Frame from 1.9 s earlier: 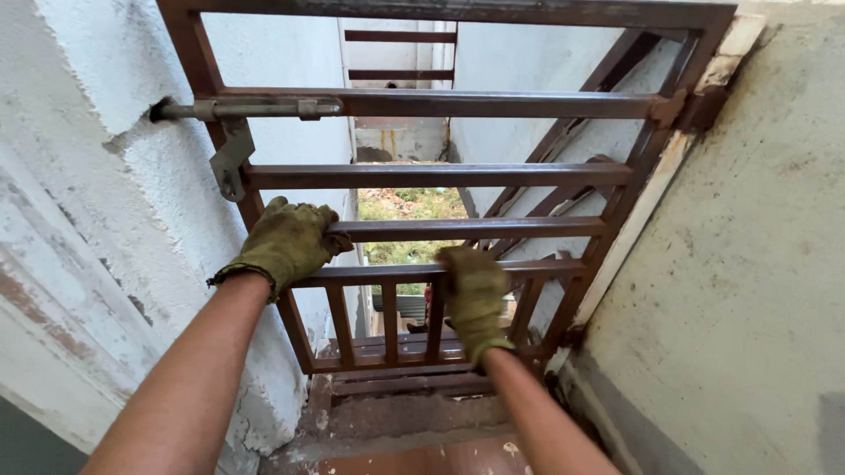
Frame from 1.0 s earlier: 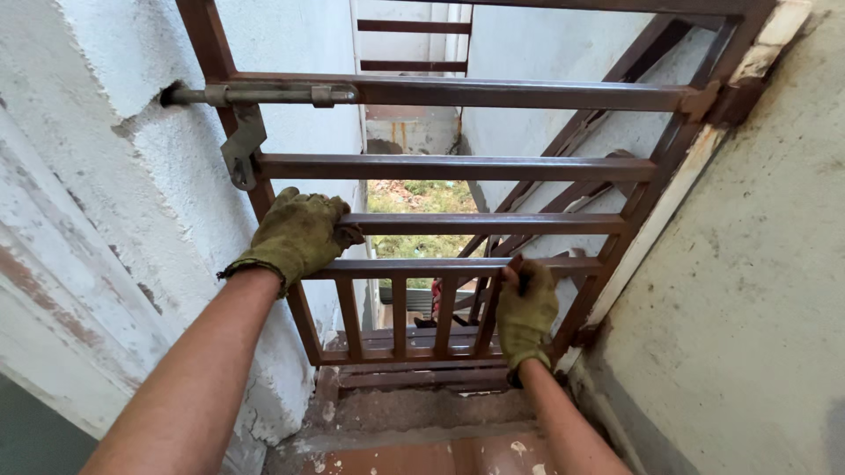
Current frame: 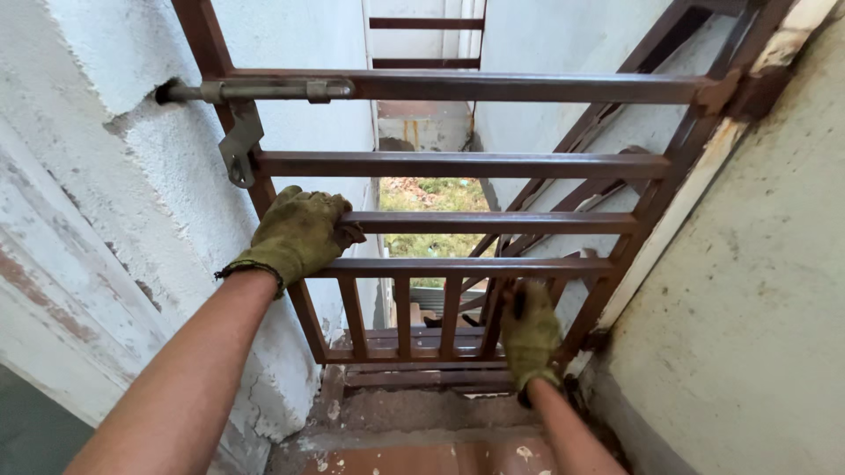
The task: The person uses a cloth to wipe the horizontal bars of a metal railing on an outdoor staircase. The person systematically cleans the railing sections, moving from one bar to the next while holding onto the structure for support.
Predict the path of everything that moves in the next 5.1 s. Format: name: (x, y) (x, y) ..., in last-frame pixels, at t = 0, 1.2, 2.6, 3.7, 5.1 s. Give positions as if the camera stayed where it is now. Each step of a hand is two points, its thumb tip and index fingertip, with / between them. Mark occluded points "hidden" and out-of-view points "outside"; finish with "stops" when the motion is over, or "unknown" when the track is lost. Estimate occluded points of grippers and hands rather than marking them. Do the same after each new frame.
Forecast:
small reddish-brown cloth: (511, 296) (517, 280) (507, 302) (501, 295) (507, 274)
right hand: (509, 294)/(518, 288) (508, 289)/(518, 284) (505, 303)/(516, 290) (499, 296)/(511, 283) (501, 276)/(515, 268)

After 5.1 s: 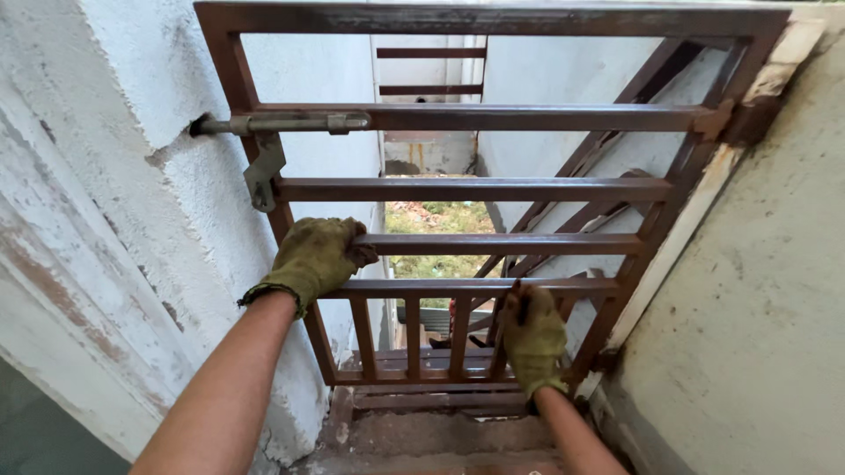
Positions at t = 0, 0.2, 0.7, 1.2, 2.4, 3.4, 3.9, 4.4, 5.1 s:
small reddish-brown cloth: (516, 296) (509, 301) (517, 329) (509, 320) (522, 320) (467, 277) (448, 276) (406, 305) (408, 306)
left hand: (376, 254)/(361, 241) (372, 251)/(355, 240) (381, 264)/(363, 251) (371, 262)/(351, 253) (378, 258)/(360, 247) (377, 259)/(353, 217) (448, 289)/(444, 288) (408, 303)/(393, 309) (411, 310)/(393, 308)
right hand: (511, 298)/(524, 289) (504, 303)/(516, 295) (515, 334)/(527, 319) (505, 322)/(518, 309) (520, 322)/(530, 312) (464, 282)/(473, 279) (456, 280)/(453, 274) (440, 253)/(478, 264) (440, 261)/(481, 268)

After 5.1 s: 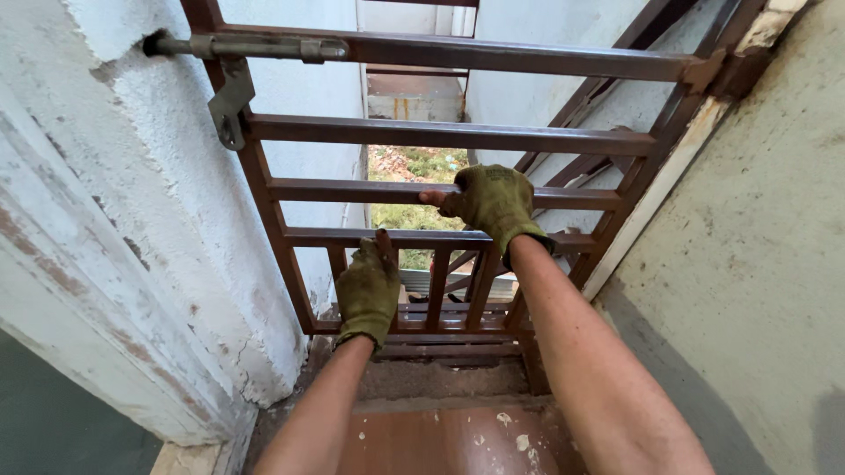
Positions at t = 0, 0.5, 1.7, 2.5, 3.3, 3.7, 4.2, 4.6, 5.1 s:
small reddish-brown cloth: (384, 245) (388, 247) (380, 241) (380, 245) (384, 242) (381, 237) (407, 251) (510, 237) (505, 231)
left hand: (387, 249)/(369, 247) (389, 257)/(366, 240) (383, 237)/(375, 257) (381, 247)/(365, 250) (388, 246)/(371, 251) (387, 238)/(373, 241) (408, 250)/(403, 263) (403, 223)/(394, 191) (341, 191)/(337, 173)
right hand: (417, 196)/(461, 207) (419, 191)/(463, 201) (409, 189)/(458, 201) (411, 196)/(459, 205) (413, 195)/(455, 193) (418, 231)/(419, 214) (408, 249)/(414, 241) (504, 237)/(517, 230) (500, 239)/(511, 234)

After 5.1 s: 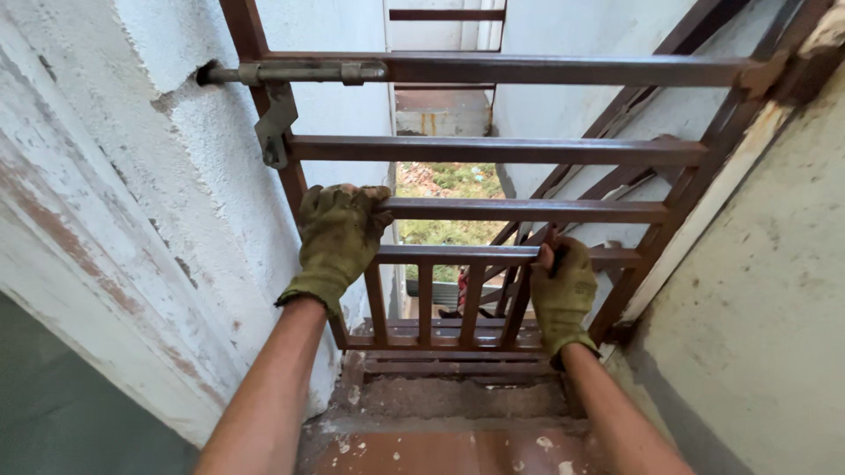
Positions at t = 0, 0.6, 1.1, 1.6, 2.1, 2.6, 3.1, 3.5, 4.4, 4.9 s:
small reddish-brown cloth: (551, 245) (537, 287) (559, 290) (609, 240) (595, 276) (562, 302) (628, 245) (610, 265) (653, 292) (595, 268)
right hand: (546, 254)/(558, 248) (535, 296)/(546, 282) (556, 286)/(567, 277) (588, 252)/(608, 247) (585, 285)/(605, 272) (559, 299)/(567, 293) (620, 259)/(635, 254) (602, 267)/(617, 257) (655, 281)/(660, 285) (591, 274)/(603, 267)

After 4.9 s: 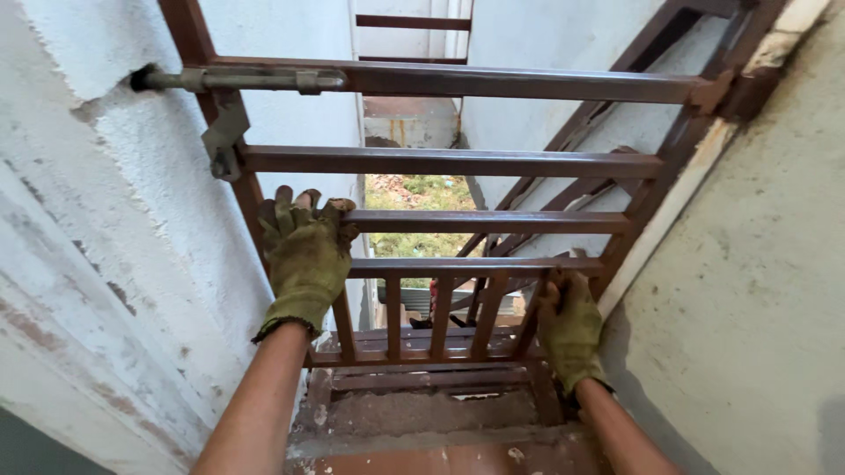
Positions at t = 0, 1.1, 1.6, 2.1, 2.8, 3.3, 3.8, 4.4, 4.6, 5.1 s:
small reddish-brown cloth: (553, 282) (506, 296) (498, 282) (510, 268) (507, 270) (450, 275) (468, 276) (446, 287) (460, 259) (457, 303)
right hand: (549, 288)/(560, 281) (500, 296)/(509, 282) (491, 282)/(508, 276) (503, 271)/(521, 263) (499, 272)/(520, 269) (445, 283)/(460, 269) (460, 271)/(473, 269) (442, 294)/(452, 278) (449, 273)/(460, 261) (456, 307)/(461, 292)

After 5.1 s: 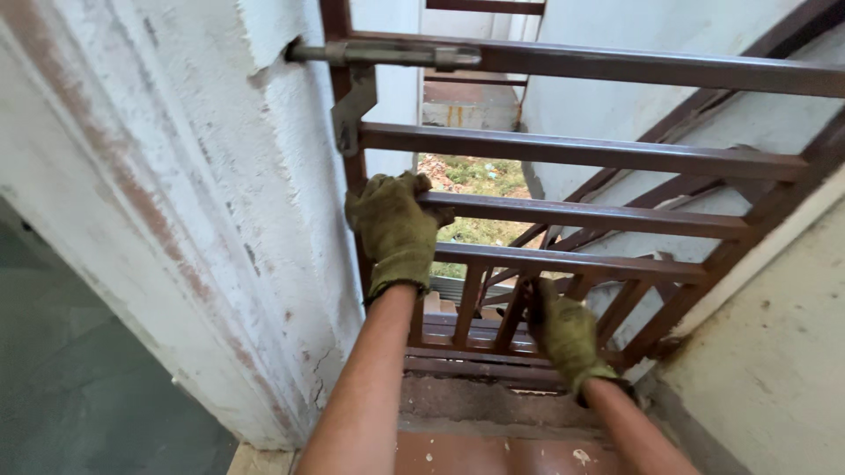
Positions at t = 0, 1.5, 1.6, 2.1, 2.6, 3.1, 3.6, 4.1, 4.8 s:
small reddish-brown cloth: (535, 296) (534, 286) (546, 251) (538, 265) (527, 292) (528, 294) (545, 264) (481, 249) (471, 281)
right hand: (533, 300)/(539, 285) (525, 293)/(538, 277) (536, 262)/(552, 255) (534, 264)/(545, 261) (519, 295)/(530, 280) (522, 302)/(535, 285) (538, 266)/(548, 256) (482, 258)/(491, 252) (472, 274)/(479, 251)

